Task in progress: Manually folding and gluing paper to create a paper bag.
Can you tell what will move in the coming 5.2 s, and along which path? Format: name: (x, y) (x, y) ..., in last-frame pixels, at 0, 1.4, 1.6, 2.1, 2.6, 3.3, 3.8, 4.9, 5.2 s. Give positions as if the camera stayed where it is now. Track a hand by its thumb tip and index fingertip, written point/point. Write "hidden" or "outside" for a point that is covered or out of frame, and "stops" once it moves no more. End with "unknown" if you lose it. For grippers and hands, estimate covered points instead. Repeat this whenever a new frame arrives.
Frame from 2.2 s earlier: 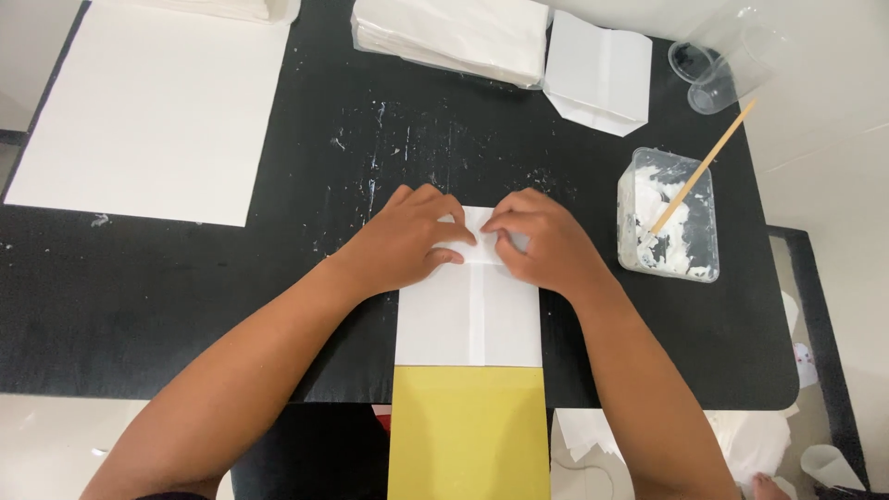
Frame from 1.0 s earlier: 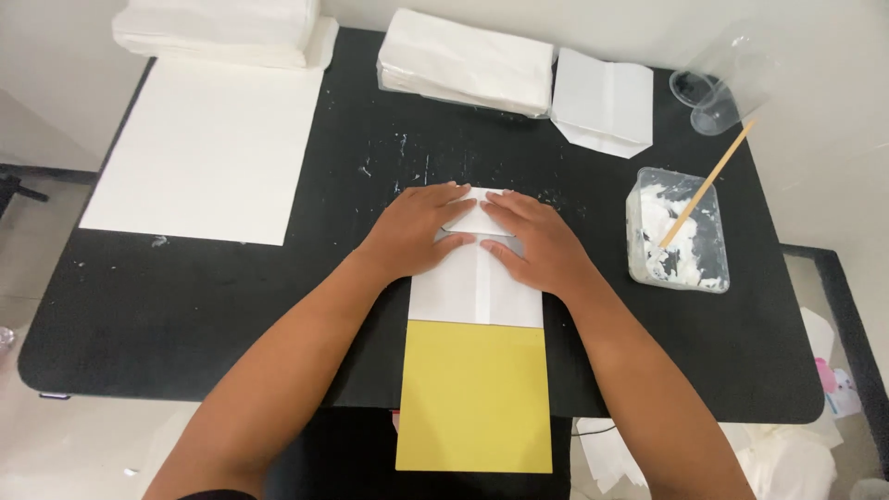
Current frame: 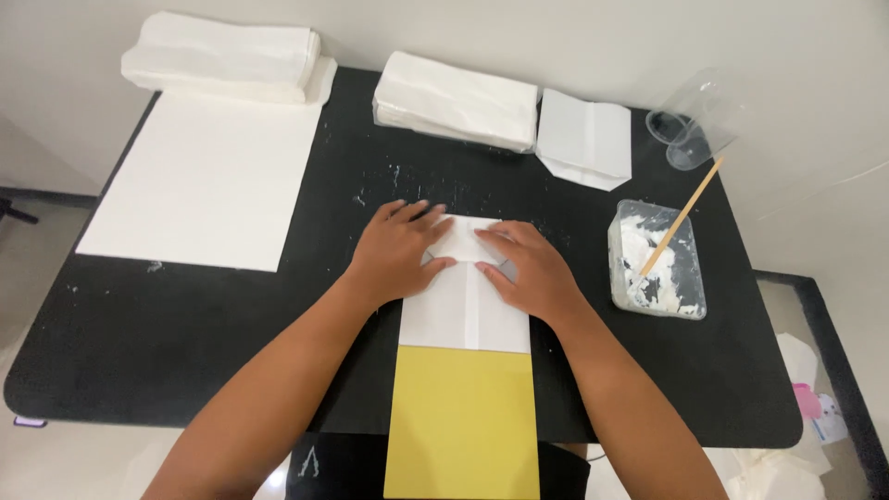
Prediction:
white paper bag: (465, 285) (453, 300) (460, 322) (571, 213) (551, 181) (721, 156) (598, 158) (582, 122) (549, 152)
yellow cardboard template: (463, 381) (443, 411) (441, 430) (443, 242) (420, 185) (342, 128) (389, 160) (399, 186) (407, 188)
left hand: (453, 261)/(452, 224) (446, 231)/(440, 198) (461, 253)/(458, 213) (302, 153)/(419, 166) (353, 174)/(361, 160) (240, 123)/(233, 113) (326, 199)/(291, 152) (357, 217)/(339, 187) (351, 216)/(346, 187)
right hand: (483, 265)/(475, 236) (505, 243)/(523, 217) (493, 251)/(489, 242) (668, 199)/(658, 193) (640, 202)/(648, 208) (782, 223)/(809, 219) (666, 217)/(688, 175) (604, 158)/(608, 163) (597, 149)/(590, 135)

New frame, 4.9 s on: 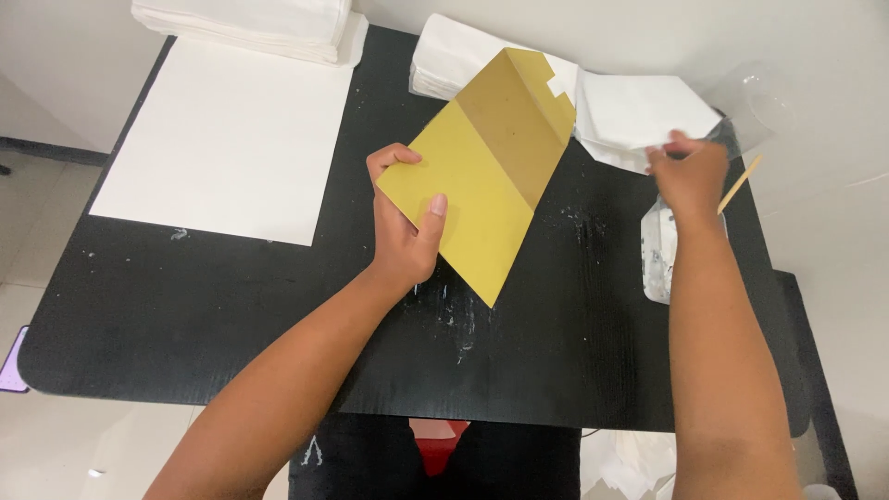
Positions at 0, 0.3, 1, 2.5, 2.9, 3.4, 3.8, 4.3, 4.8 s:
white paper bag: (643, 110) (625, 146) stops
yellow cardboard template: (479, 167) (484, 169) (481, 250) stops
left hand: (440, 198)/(417, 164) (433, 196)/(420, 164) (363, 206)/(428, 224) (374, 191)/(423, 213) (372, 194)/(422, 213) (374, 193)/(424, 213) (381, 198)/(428, 218) (387, 201)/(432, 222) (392, 204)/(435, 223)
right hand: (653, 148)/(655, 154) (662, 140)/(657, 125) (597, 221)/(583, 200) (683, 227)/(675, 184) (681, 224)/(673, 182) (685, 223)/(678, 181) (682, 221)/(674, 179) (686, 220)/(677, 180) (680, 216)/(670, 177)

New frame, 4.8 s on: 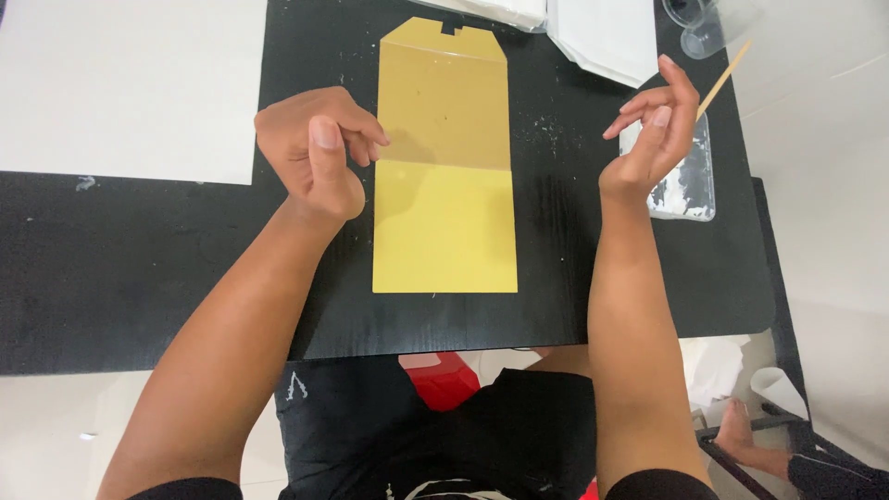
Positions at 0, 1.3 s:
left hand: (322, 117)/(385, 142) (344, 123)/(399, 150)

